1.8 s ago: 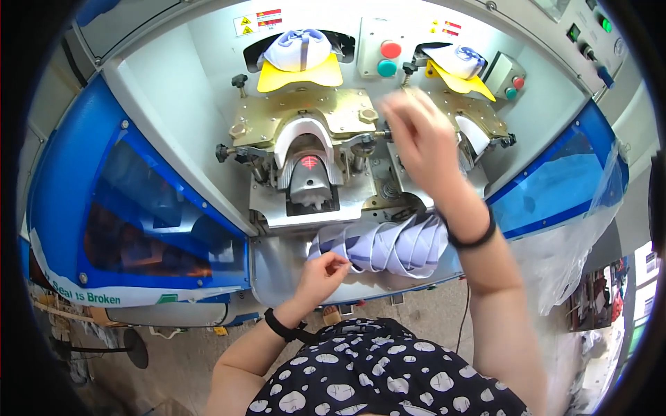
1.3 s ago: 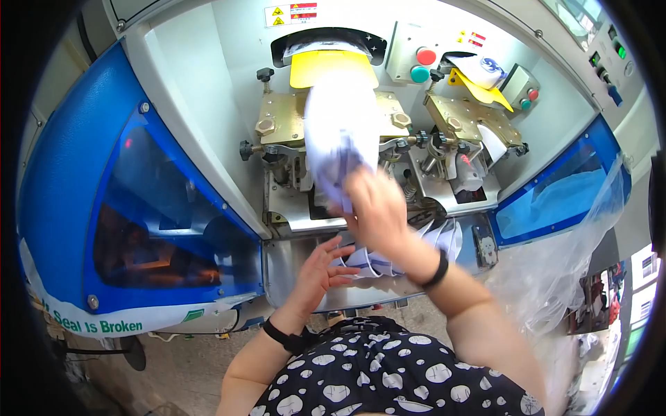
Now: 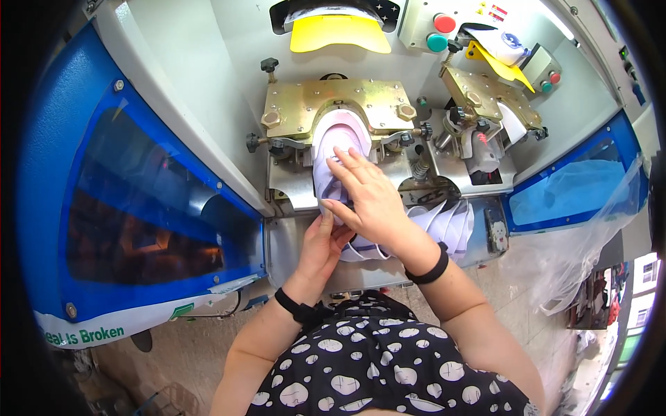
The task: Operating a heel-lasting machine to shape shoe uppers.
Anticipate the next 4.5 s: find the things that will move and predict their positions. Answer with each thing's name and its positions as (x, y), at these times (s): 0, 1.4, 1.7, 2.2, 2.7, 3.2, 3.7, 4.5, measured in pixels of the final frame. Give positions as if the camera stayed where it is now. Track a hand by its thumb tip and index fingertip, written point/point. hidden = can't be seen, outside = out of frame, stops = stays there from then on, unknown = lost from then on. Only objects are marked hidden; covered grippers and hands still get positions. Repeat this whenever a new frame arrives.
lavender laced shoe upper: (499, 45) (499, 45) (499, 45) (499, 45) (499, 45) (504, 42) (496, 185) (484, 158)
lavender laced shoe upper: hidden (488, 222) (445, 203) (357, 33) (333, 3) stops
left hand: (326, 209)/(342, 208) (422, 249)/(426, 263) (443, 229)/(450, 208) (320, 228)/(335, 190) (310, 240)/(325, 226) (393, 243)/(407, 238) (463, 222)/(466, 223) (476, 183)/(476, 188)
right hand: (328, 202)/(339, 160) (504, 223)/(497, 228) (506, 224)/(491, 220) (423, 92)/(429, 71) (411, 71)/(422, 59) (514, 56)/(519, 51) (491, 224)/(499, 219) (488, 180)/(490, 160)

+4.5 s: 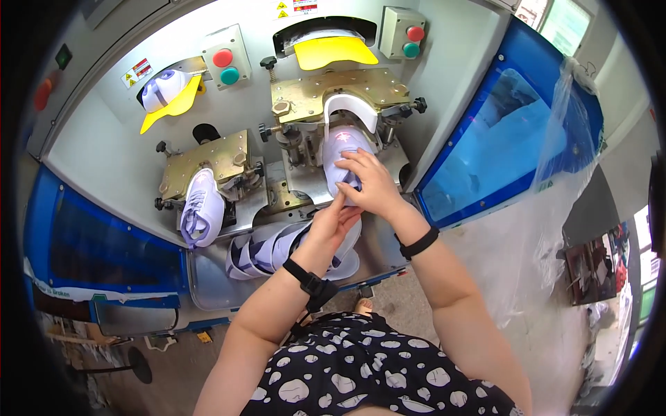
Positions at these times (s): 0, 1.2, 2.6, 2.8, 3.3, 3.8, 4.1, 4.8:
lavender laced shoe upper: hidden hidden (328, 70) (325, 39) stops
stack of nested lavender shoe uppers: (289, 253) (289, 253) (289, 253) (289, 253) (289, 253) (289, 253) (289, 253) (305, 247)
left hand: (340, 190)/(351, 194) (344, 194)/(352, 204) (245, 233)/(264, 230) (229, 262)/(242, 263) (216, 284)/(228, 285) (195, 256)/(200, 253) (245, 264)/(238, 256) (278, 267)/(263, 239)
right hand: (342, 185)/(342, 164) (344, 181)/(341, 162) (338, 104)/(343, 87) (332, 42)/(342, 25) (391, 72)/(389, 56) (295, 297)/(289, 299) (283, 295)/(281, 293) (342, 249)/(351, 248)

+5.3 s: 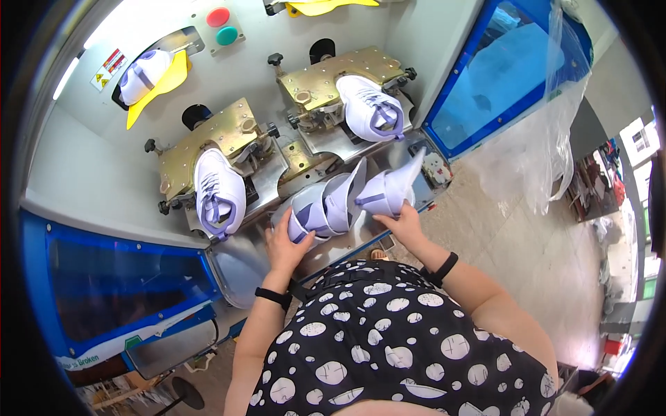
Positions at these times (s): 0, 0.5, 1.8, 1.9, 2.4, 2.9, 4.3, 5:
lavender laced shoe upper: (220, 192) (220, 192) (221, 191) (220, 191) (251, 268) (243, 268) stops
lavender laced shoe upper: (145, 76) (145, 76) (145, 76) (145, 76) (145, 76) (145, 76) (216, 190) (218, 190)
stack of nested lavender shoe uppers: (323, 207) (342, 205) (340, 211) stops
left hand: (314, 234)/(292, 208) (320, 238)/(294, 213) (218, 220)/(230, 218) (220, 225)/(231, 223) (257, 294)/(262, 288) (243, 287)/(232, 285) (222, 220)/(233, 213) (222, 221)/(236, 216)
right hand: (373, 222)/(377, 209) (379, 196)/(381, 187) (322, 286)/(330, 283) (320, 283)/(330, 283) (286, 233)/(282, 233) (206, 66)/(213, 49) (221, 227)/(205, 201) (216, 220)/(214, 180)

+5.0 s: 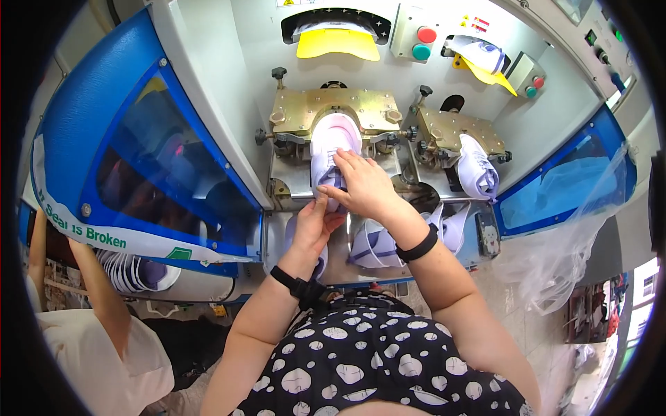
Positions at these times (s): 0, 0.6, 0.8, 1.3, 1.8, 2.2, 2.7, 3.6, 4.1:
lavender laced shoe upper: hidden hidden (454, 225) (494, 230) (421, 182) (347, 45) (346, 25) stops
left hand: (320, 193)/(332, 196) (309, 193)/(322, 198) (303, 199)/(322, 204) (413, 221)/(416, 246) (416, 198)/(424, 181) (321, 224)/(346, 204) (327, 228)/(347, 217) (446, 225)/(454, 234) (444, 236)/(448, 241)
right hand: (326, 188)/(341, 154) (359, 206)/(368, 178) (450, 223)/(458, 223) (511, 239)/(500, 244) (474, 256)/(491, 231) (373, 62)/(385, 35) (400, 91)/(402, 79) (457, 269)/(457, 267) (476, 198)/(483, 187)

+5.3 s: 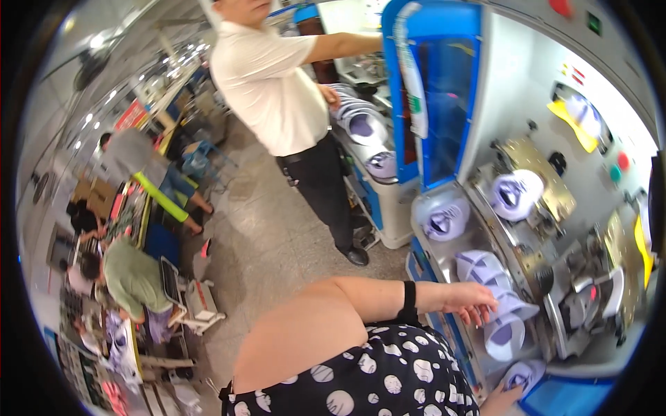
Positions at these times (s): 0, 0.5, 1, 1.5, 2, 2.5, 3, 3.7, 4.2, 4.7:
lavender laced shoe upper: (650, 224) (650, 224) (650, 224) (650, 224) (651, 229) (594, 303) (578, 307) (579, 304) stops
left hand: (496, 303)/(492, 311) (492, 253)/(491, 264) (472, 216)/(475, 228) (473, 244)/(473, 256) (459, 246)/(459, 258) (502, 300)/(498, 313) (559, 316)/(556, 326) (560, 314)/(555, 325) (559, 313)/(552, 326) (557, 316)/(545, 327)

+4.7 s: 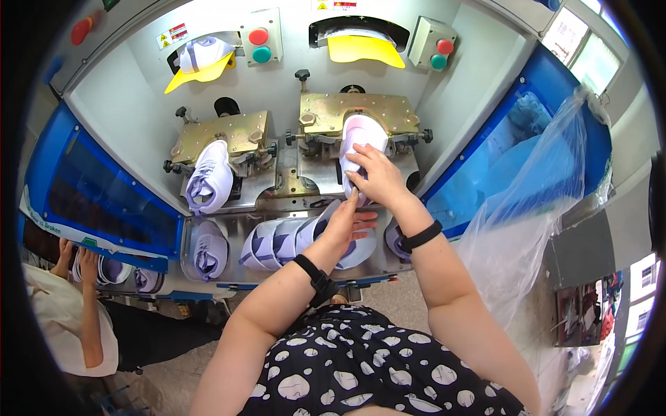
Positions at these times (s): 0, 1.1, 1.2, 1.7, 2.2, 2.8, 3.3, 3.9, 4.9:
lavender laced shoe upper: (210, 178) (210, 178) (210, 178) (210, 178) (210, 178) (210, 178) (210, 182) (202, 247) (181, 251)
lavender laced shoe upper: hidden (328, 235) (312, 211) (361, 66) (364, 34) stops
left hand: (354, 190)/(363, 201) (303, 244)/(325, 256) (284, 212)/(309, 209) (259, 209)/(285, 216) (207, 250)/(225, 251) (187, 214)/(202, 213) (200, 199)/(214, 200) (189, 256)/(202, 264) (179, 251)/(179, 253)
right hand: (352, 174)/(351, 156) (361, 261)/(354, 255) (354, 261)/(358, 243) (370, 104)/(382, 89) (414, 71)/(420, 64) (275, 288)/(272, 291) (275, 302)/(276, 297) (237, 287)/(238, 273) (220, 68)/(229, 34)

